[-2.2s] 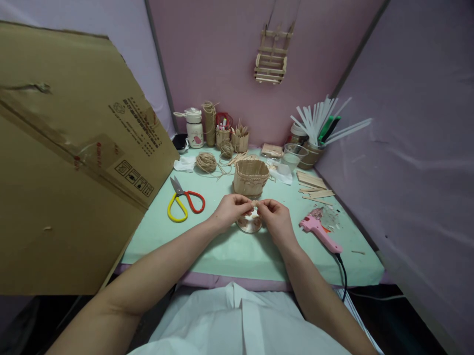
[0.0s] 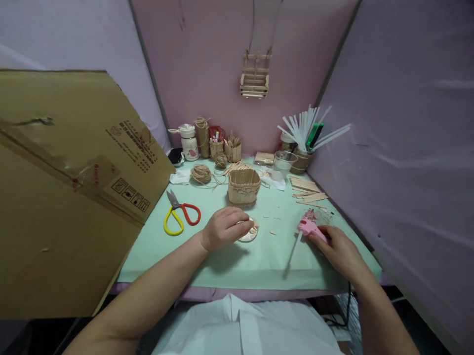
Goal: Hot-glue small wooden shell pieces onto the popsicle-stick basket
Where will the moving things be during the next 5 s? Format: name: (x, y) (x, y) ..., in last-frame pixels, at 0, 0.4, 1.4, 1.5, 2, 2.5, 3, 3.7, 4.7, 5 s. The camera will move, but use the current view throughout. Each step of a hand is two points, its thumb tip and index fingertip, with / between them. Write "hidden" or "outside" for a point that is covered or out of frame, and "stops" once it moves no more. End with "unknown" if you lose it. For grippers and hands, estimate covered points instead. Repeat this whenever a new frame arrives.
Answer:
pink hot glue gun: (311, 230) (324, 230) (315, 239) (316, 239) (316, 239) (328, 234) (309, 226) (317, 233) stops
small wooden shell piece: (253, 223) (259, 230) (263, 236) (263, 236) (263, 236) (255, 223) (240, 200) (232, 196) (232, 178) (236, 178)
left hand: (250, 226)/(254, 225) (253, 231)/(259, 231) (255, 238)/(263, 238) (255, 237)/(263, 238) (256, 238)/(262, 238) (251, 225)/(256, 223) (240, 200)/(237, 203) (232, 197)/(229, 200) (232, 174)/(230, 176) (236, 175)/(234, 176)
right hand: (310, 231)/(313, 229) (331, 235)/(317, 245) (323, 243)/(316, 257) (323, 244)/(316, 258) (323, 245)/(317, 260) (335, 239)/(321, 249) (309, 232)/(316, 225) (252, 187)/(250, 177) (251, 173)/(257, 175) (252, 174)/(258, 175)

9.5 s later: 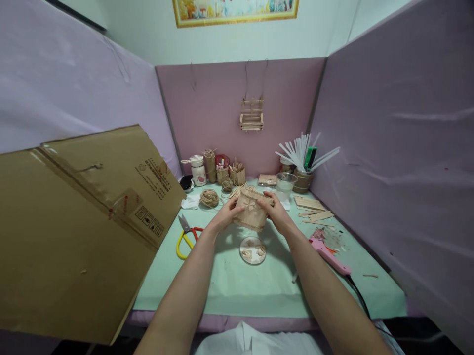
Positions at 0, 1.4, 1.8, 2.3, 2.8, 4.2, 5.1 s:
popsicle-stick basket: (250, 209) (253, 209) (253, 209) (252, 209) (253, 209) (255, 209) (242, 199)
left hand: (246, 206)/(247, 196) (245, 203)/(246, 197) (245, 203)/(246, 197) (245, 203)/(246, 198) (245, 203)/(246, 197) (253, 221)/(248, 197) (240, 212)/(238, 196)
right hand: (258, 200)/(262, 191) (254, 202)/(263, 192) (253, 202)/(262, 192) (253, 202)/(262, 192) (254, 204)/(262, 192) (256, 203)/(267, 188) (249, 212)/(253, 192)

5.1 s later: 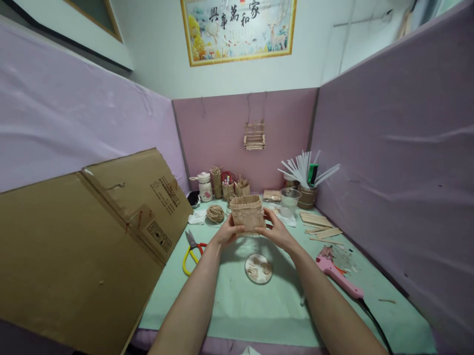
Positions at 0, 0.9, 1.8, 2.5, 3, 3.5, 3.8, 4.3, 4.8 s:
popsicle-stick basket: (247, 214) (248, 218) (254, 224) stops
left hand: (246, 228)/(244, 211) (248, 231)/(245, 215) (245, 239)/(240, 220) (233, 219)/(231, 224) unknown
right hand: (255, 228)/(258, 207) (257, 230)/(258, 211) (261, 240)/(261, 216) (274, 241)/(274, 222) (272, 244)/(271, 228) (265, 242)/(265, 217) (267, 235)/(272, 213) (267, 234)/(273, 212) (270, 235)/(277, 217)

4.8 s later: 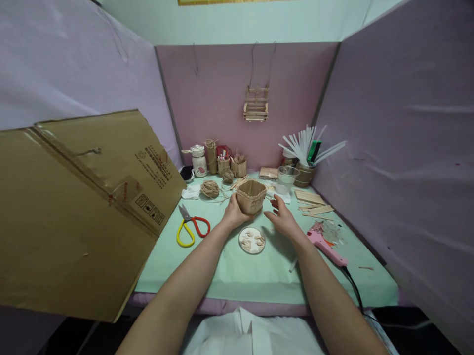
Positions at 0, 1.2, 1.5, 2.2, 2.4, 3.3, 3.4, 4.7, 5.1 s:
small wooden shell piece: hidden hidden (258, 237) (253, 226) (254, 222) (248, 222) stops
small wooden shell piece: hidden hidden hidden hidden hidden hidden (257, 230) (254, 224) (252, 222)
left hand: (256, 218)/(240, 193) (249, 222)/(251, 224) (258, 237)/(258, 237) (253, 225)/(257, 227) (253, 224)/(255, 223) (245, 225)/(250, 225) (243, 222)/(247, 222) (250, 224)/(251, 226) (253, 222)/(252, 227)
right hand: (264, 211)/(272, 194) (270, 218)/(269, 220) (273, 217)/(270, 219) (272, 218)/(269, 221) (271, 218)/(269, 221) (264, 225)/(260, 225) (260, 229)/(256, 230) (256, 222)/(254, 228) (254, 222)/(251, 223)

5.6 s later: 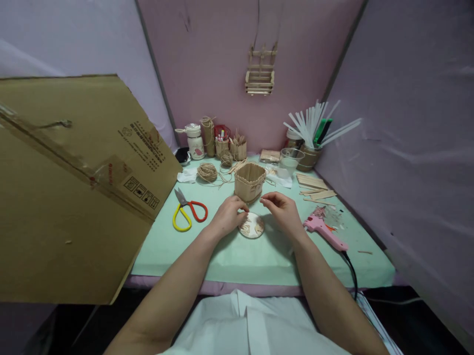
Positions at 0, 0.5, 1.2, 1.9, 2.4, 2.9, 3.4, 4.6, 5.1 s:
small wooden shell piece: hidden hidden hidden (258, 216) (256, 207) (253, 203) stops
left hand: (246, 213)/(249, 213) (248, 219)/(250, 220) (260, 221)/(261, 225) (257, 215)/(260, 217) (257, 208)/(257, 207) (256, 206)/(254, 199) (257, 206)/(252, 198) (259, 204)/(250, 198) (256, 203)/(250, 199)
right hand: (262, 199)/(262, 200) (263, 202)/(262, 203) (264, 201)/(263, 203) (264, 202)/(262, 204) (259, 208)/(258, 211) (259, 205)/(258, 205) stops

